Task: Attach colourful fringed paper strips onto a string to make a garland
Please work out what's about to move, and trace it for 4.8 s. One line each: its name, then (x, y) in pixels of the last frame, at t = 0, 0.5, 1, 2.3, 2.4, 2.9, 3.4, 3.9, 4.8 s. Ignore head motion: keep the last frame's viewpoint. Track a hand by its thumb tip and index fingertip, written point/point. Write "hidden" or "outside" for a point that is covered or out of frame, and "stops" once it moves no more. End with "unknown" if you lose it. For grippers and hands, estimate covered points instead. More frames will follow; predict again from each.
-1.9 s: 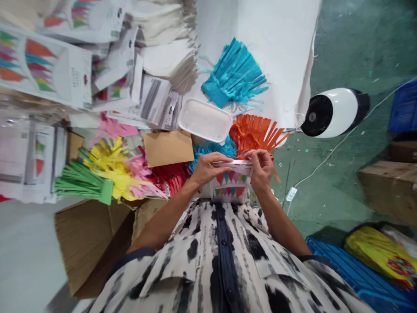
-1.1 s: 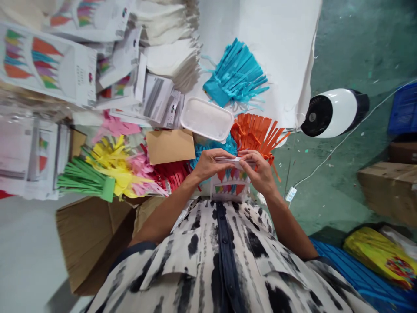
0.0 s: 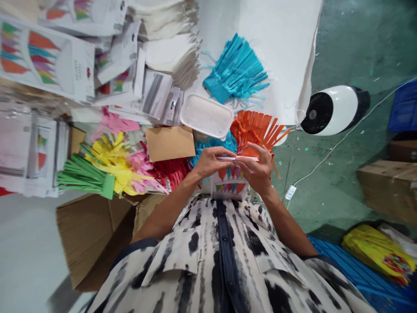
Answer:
white printed tassel garland package: (231, 177) (229, 179) (221, 182) (42, 41) stops
orange fringed paper strip: (255, 134) (255, 134) (255, 134) (255, 134) (255, 134) (255, 134) (255, 134) (252, 152) (253, 149)
left hand: (237, 164)/(235, 157) (232, 166)/(231, 153) (216, 164)/(217, 157) (84, 113)/(70, 105) (124, 135)/(117, 131) (134, 151)/(124, 146) (213, 183)/(217, 181) (234, 177)/(242, 176) (237, 156)/(243, 151)
right hand: (239, 162)/(237, 158) (239, 169)/(238, 155) (226, 170)/(225, 160) (217, 177)/(218, 173) (215, 177)/(216, 174) (219, 175)/(222, 174) outside (249, 164)/(245, 161) (257, 158)/(256, 160)

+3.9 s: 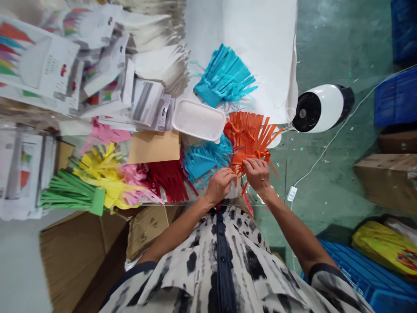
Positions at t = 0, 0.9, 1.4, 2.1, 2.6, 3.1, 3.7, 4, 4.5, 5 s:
orange fringed paper strip: (248, 153) (248, 149) (259, 147) (251, 194) (236, 244) (222, 184) (223, 174) (223, 174) (228, 183) (227, 189)
left hand: (231, 180)/(240, 178) (233, 157)/(239, 152) (227, 155)/(233, 143) (261, 207)/(247, 202) (207, 259)/(222, 247) (201, 181)/(209, 172) (235, 207)/(236, 187) (235, 222)/(244, 208) (220, 194)/(228, 190) (216, 196)/(221, 194)
right hand: (246, 166)/(242, 163) (253, 157)/(252, 159) (280, 150)/(281, 148) (278, 205)/(273, 163) (254, 244)/(263, 232) (241, 192)/(236, 194) (241, 175)/(238, 176) (241, 176)/(238, 177) (238, 189)/(234, 190) (239, 196)/(233, 193)

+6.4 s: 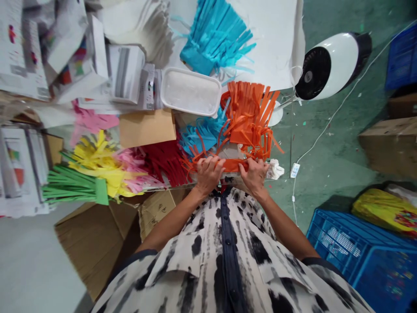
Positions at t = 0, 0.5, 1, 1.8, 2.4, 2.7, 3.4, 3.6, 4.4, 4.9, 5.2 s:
left hand: (224, 168)/(225, 160) (227, 179)/(235, 170) (227, 181)/(235, 171) (226, 182)/(234, 172) (227, 177)/(234, 172) (226, 172)/(231, 169) (219, 161)/(215, 164) (220, 162)/(218, 157) (219, 173)/(227, 169) (229, 166)/(232, 163) (223, 163)/(220, 163)
right hand: (240, 164)/(244, 166) (242, 162)/(244, 164) (238, 179)/(232, 168) (236, 178)/(232, 166) (237, 173)/(231, 168) (236, 172)/(231, 168) (239, 160)/(243, 164) (238, 160)/(241, 162) (245, 169)/(240, 161) (239, 163)/(236, 162) (240, 160)/(242, 162)

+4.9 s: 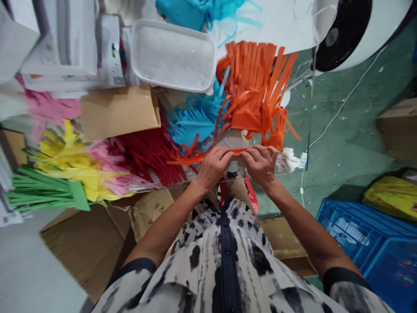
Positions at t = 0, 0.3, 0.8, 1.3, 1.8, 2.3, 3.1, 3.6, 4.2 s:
orange fringed paper strip: (236, 151) (234, 151) (234, 152) (231, 152) (235, 152) (232, 151) (232, 152) (230, 154) (213, 185)
left hand: (232, 159)/(235, 155) (223, 155)/(221, 155) (227, 153)/(232, 149) (216, 161)/(223, 156) (232, 154)/(230, 153) (226, 150)/(221, 151) (221, 156)/(226, 153) (229, 159)/(230, 159) (219, 179)/(220, 175)
right hand: (244, 155)/(240, 154) (245, 151)/(248, 152) (242, 155)/(235, 151) (247, 157)/(240, 150) (244, 152)/(242, 153) (243, 149)/(244, 148) (243, 156)/(237, 153) (238, 154)/(230, 153) (224, 166)/(220, 168)

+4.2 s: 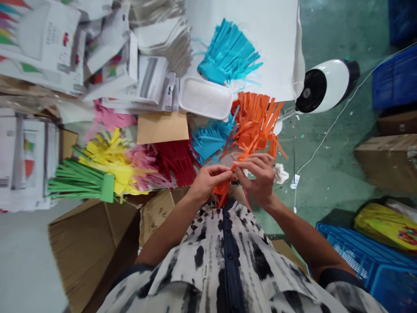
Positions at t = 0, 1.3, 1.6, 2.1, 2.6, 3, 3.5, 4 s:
orange fringed paper strip: (228, 178) (198, 151) (197, 151) (196, 154) (194, 156) (199, 160) (204, 168) (210, 172)
left hand: (234, 173)/(232, 173) (197, 143)/(198, 148) (198, 141)/(198, 144) (198, 145)/(194, 143) (192, 146)/(193, 145) (205, 154)/(205, 153) (214, 162)/(214, 162) (223, 167)/(215, 166)
right hand: (236, 166)/(233, 167) (195, 137)/(197, 139) (199, 119)/(202, 127) (208, 111)/(206, 111) (206, 129)/(206, 131) (209, 150)/(207, 150) (216, 159)/(214, 160) (223, 165)/(221, 165)

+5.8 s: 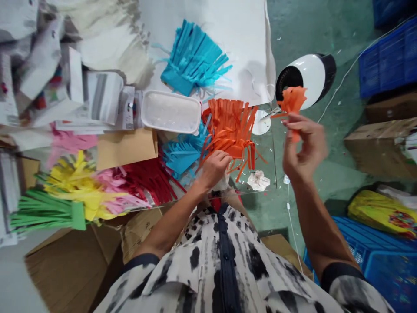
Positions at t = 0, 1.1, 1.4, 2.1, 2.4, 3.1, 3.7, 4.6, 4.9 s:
orange fringed paper strip: (293, 106) (266, 134) stops
orange fringed paper strip: (229, 136) (229, 139) (226, 139) (209, 155) (201, 174) (193, 257) (198, 208) (205, 187) (207, 187)
left hand: (230, 161)/(233, 162) (225, 152)/(220, 147) (219, 149)/(209, 137) (188, 178)/(186, 142) (187, 197)/(183, 187) (178, 250)/(169, 242) (185, 221)/(195, 211) (204, 200)/(210, 189) (204, 204)/(208, 193)
right hand: (259, 151)/(259, 148) (235, 149)/(232, 148) (236, 149)/(233, 148) (226, 176)/(217, 180) (215, 207)/(208, 206) (196, 251)/(203, 245) (209, 197)/(217, 198) (218, 193)/(211, 182) (215, 196)/(211, 192)

